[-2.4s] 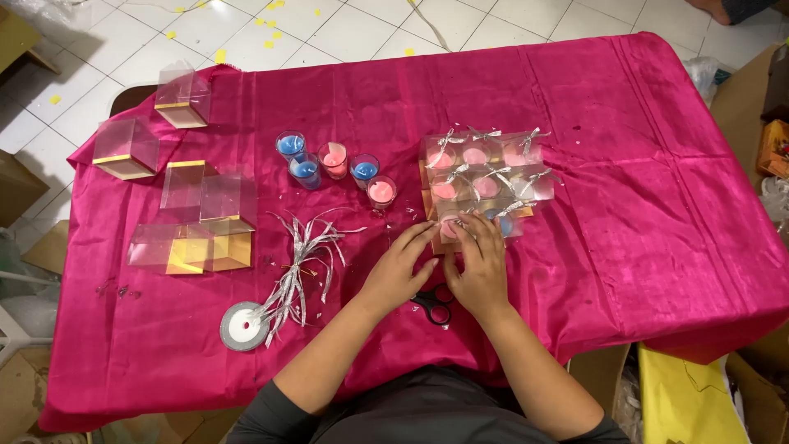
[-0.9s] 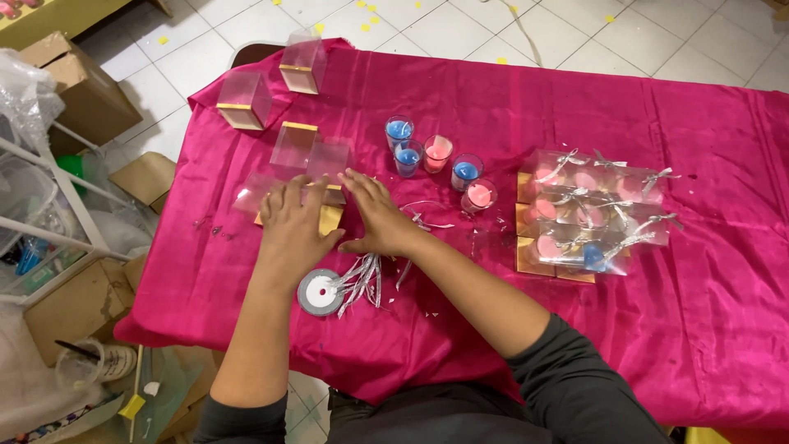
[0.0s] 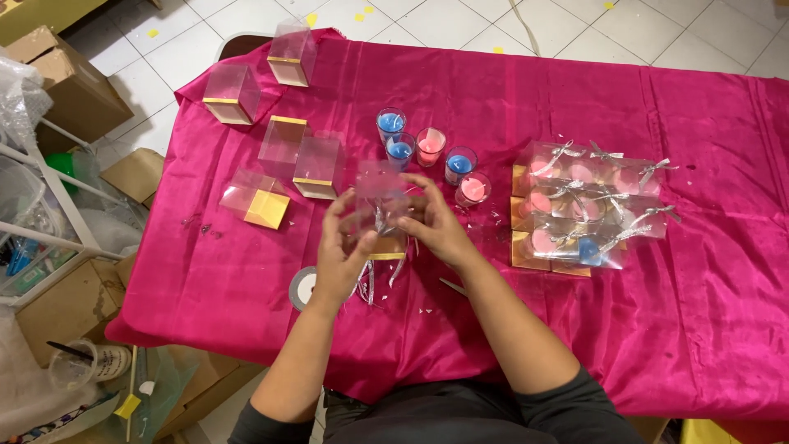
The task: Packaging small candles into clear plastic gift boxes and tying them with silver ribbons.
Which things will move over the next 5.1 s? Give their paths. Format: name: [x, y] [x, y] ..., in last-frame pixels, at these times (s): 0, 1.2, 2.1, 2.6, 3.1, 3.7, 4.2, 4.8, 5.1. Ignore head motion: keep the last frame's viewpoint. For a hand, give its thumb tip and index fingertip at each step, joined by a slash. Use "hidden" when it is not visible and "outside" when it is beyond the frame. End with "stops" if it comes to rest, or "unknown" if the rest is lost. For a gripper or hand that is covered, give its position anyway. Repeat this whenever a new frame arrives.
clear plastic gift box with gold base: [382, 212] [447, 243] stops
blue candle in labelled glass: [399, 150] [399, 150] [398, 152] [395, 152] [421, 171] [433, 199] [439, 200] stops
left hand: [374, 234]/[347, 190] [429, 277]/[440, 235] [390, 176]/[375, 149] [392, 186]/[375, 157] [422, 199]/[409, 156] [436, 221]/[426, 182] [441, 218]/[427, 182] [435, 208]/[426, 186] [444, 220]/[426, 187]
right hand: [397, 223]/[403, 174] [450, 273]/[445, 226] [405, 165]/[407, 147] [393, 168]/[396, 126] [423, 186]/[411, 136] [438, 207]/[446, 168] [441, 212]/[450, 165] [447, 210]/[451, 168] [447, 210]/[448, 179]

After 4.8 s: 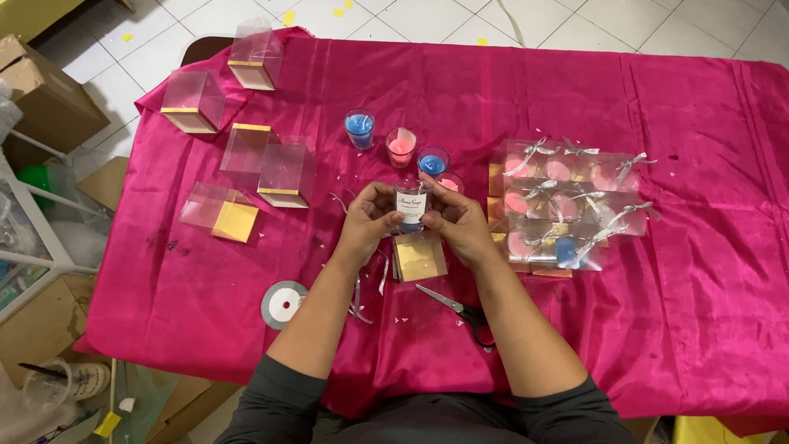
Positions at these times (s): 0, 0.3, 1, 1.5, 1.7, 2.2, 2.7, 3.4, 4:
blue candle in labelled glass: [411, 207] [414, 211] [414, 207] [415, 210] [409, 209] [412, 209] [473, 219] [448, 254] [418, 267]
left hand: [406, 214]/[397, 191] [416, 227]/[397, 192] [414, 231]/[399, 191] [416, 233]/[404, 194] [406, 226]/[399, 190] [406, 221]/[402, 187] [384, 241]/[387, 235] [415, 280]/[421, 251] [415, 281]/[411, 248]
right hand: [417, 218]/[421, 173] [418, 216]/[419, 183] [424, 211]/[428, 179] [428, 205]/[428, 193] [424, 200]/[431, 181] [402, 233]/[409, 182] [476, 220]/[486, 198] [455, 263]/[447, 224] [427, 294]/[416, 237]

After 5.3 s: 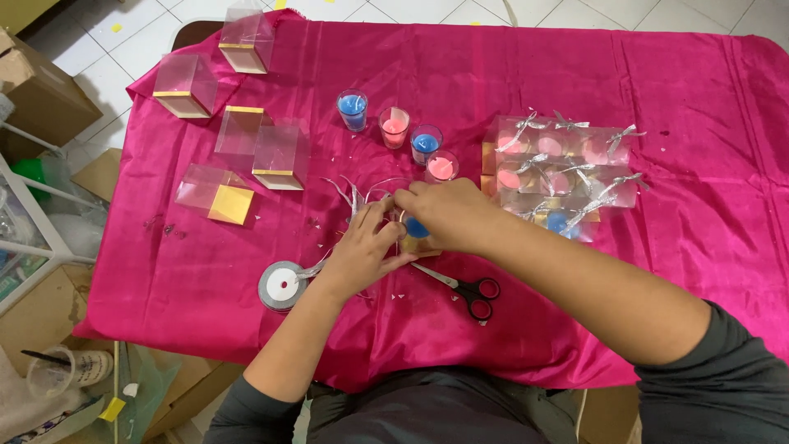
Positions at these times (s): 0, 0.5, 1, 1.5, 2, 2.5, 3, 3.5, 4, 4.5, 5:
bundle of silver ribbon strips: [353, 210] [353, 210] [353, 210] [353, 210] [355, 228] [365, 224] [352, 233] [375, 235] [374, 234] [373, 240] [365, 241]
single silver ribbon strip: hidden hidden hidden hidden hidden hidden hidden hidden [404, 213] [416, 205] [436, 185]
left hand: [414, 255]/[397, 235] [419, 260]/[402, 235] [415, 256]/[415, 231] [413, 258]/[410, 226] [358, 240]/[346, 228] [373, 219]/[375, 216] [356, 220]/[362, 212] [387, 230]/[382, 217] [383, 232]/[381, 222] [379, 232]/[375, 225] [377, 236]/[369, 229]
right hand: [423, 248]/[404, 203] [427, 243]/[418, 218] [421, 221]/[416, 211] [432, 252]/[433, 232] [440, 247]/[450, 235] [434, 229]/[424, 222] [414, 226]/[415, 200] [415, 231]/[405, 225] [413, 200]/[404, 201] [423, 199]/[426, 177] [462, 160]/[474, 144]

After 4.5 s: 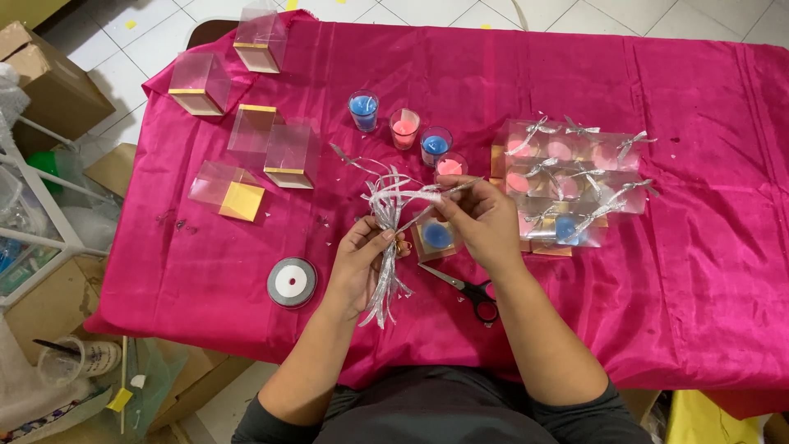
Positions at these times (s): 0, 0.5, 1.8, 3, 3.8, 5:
bundle of silver ribbon strips: [387, 241] [378, 241] [344, 220] stops
single silver ribbon strip: [429, 207] [449, 187] [473, 200] [480, 232] [445, 251] [448, 245]
left hand: [391, 232]/[386, 226] [389, 236]/[380, 230] [445, 250]/[441, 225] [439, 273]/[455, 273] [436, 240]/[437, 235] [445, 241]/[446, 237]
right hand: [436, 201]/[440, 180] [476, 163]/[488, 147] [490, 178]/[498, 168] [557, 143]/[541, 137] [451, 250]/[450, 259] [450, 247]/[446, 252]

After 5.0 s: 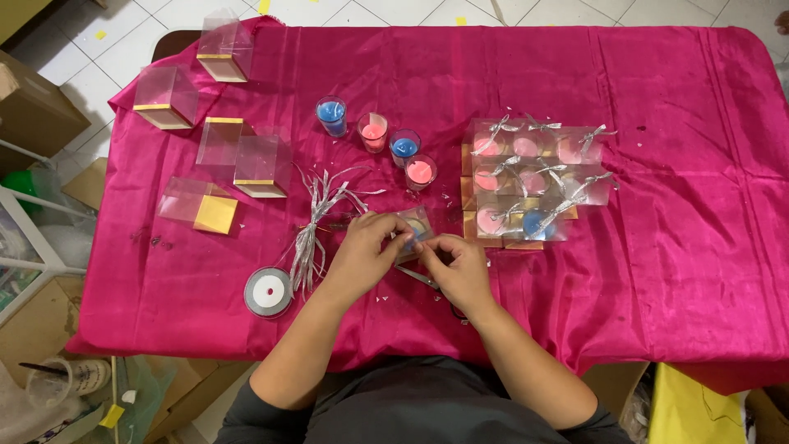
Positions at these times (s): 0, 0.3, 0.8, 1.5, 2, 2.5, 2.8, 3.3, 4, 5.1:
single silver ribbon strip: [415, 244] [429, 236] [416, 257] [415, 246] [410, 252] [411, 252] [411, 253] [412, 249] [425, 252] [432, 237]
left hand: [412, 240]/[413, 236] [407, 232]/[402, 228] [388, 234]/[402, 204] [399, 202]/[404, 197] [395, 203]/[401, 199] [399, 207]/[403, 201] [397, 192]/[406, 193] [406, 201]/[408, 201] [397, 206]/[406, 206] [417, 234]/[417, 228]
right hand: [418, 246]/[414, 251] [431, 234]/[431, 229] [419, 228]/[418, 228] [421, 203]/[420, 205] [415, 212]/[412, 216] [414, 211]/[410, 216] [414, 212]/[412, 216] [414, 212]/[412, 217] [413, 202]/[412, 198] [415, 191]/[408, 189]

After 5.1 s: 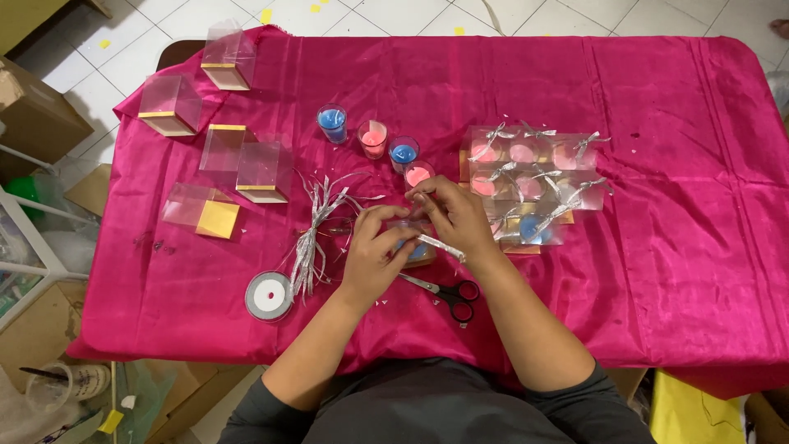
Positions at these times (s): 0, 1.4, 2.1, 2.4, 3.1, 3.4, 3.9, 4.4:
single silver ribbon strip: [432, 241] [407, 203] [406, 208] [410, 209] stops
left hand: [417, 238]/[417, 232] [404, 209]/[404, 202] [408, 212]/[405, 205] [407, 212]/[410, 210] [407, 205]/[403, 204] stops
right hand: [415, 196]/[408, 194] [410, 195]/[412, 190] [406, 204]/[406, 209] [410, 196]/[411, 208] [420, 213]/[417, 188] [412, 225]/[414, 201] [416, 213]/[410, 207] [411, 221]/[415, 216]

